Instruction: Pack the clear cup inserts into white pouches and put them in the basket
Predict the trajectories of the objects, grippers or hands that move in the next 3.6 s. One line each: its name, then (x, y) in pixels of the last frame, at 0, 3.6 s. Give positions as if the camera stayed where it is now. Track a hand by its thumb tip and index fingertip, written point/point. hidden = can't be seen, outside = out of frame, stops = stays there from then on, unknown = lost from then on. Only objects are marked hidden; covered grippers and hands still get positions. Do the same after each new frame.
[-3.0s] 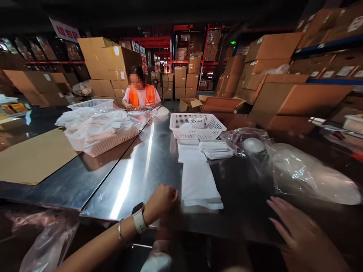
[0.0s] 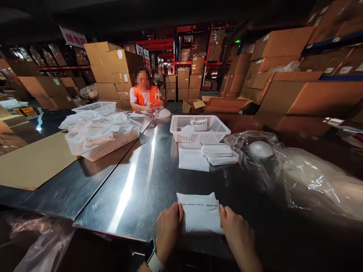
white pouch: (199, 213) (197, 126)
left hand: (178, 206)/(179, 216) (193, 174)/(197, 170)
right hand: (222, 208)/(223, 220) (208, 188)/(201, 190)

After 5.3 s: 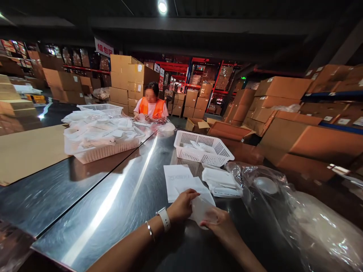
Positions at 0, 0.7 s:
right hand: (198, 218)/(203, 220) (287, 200)/(281, 195)

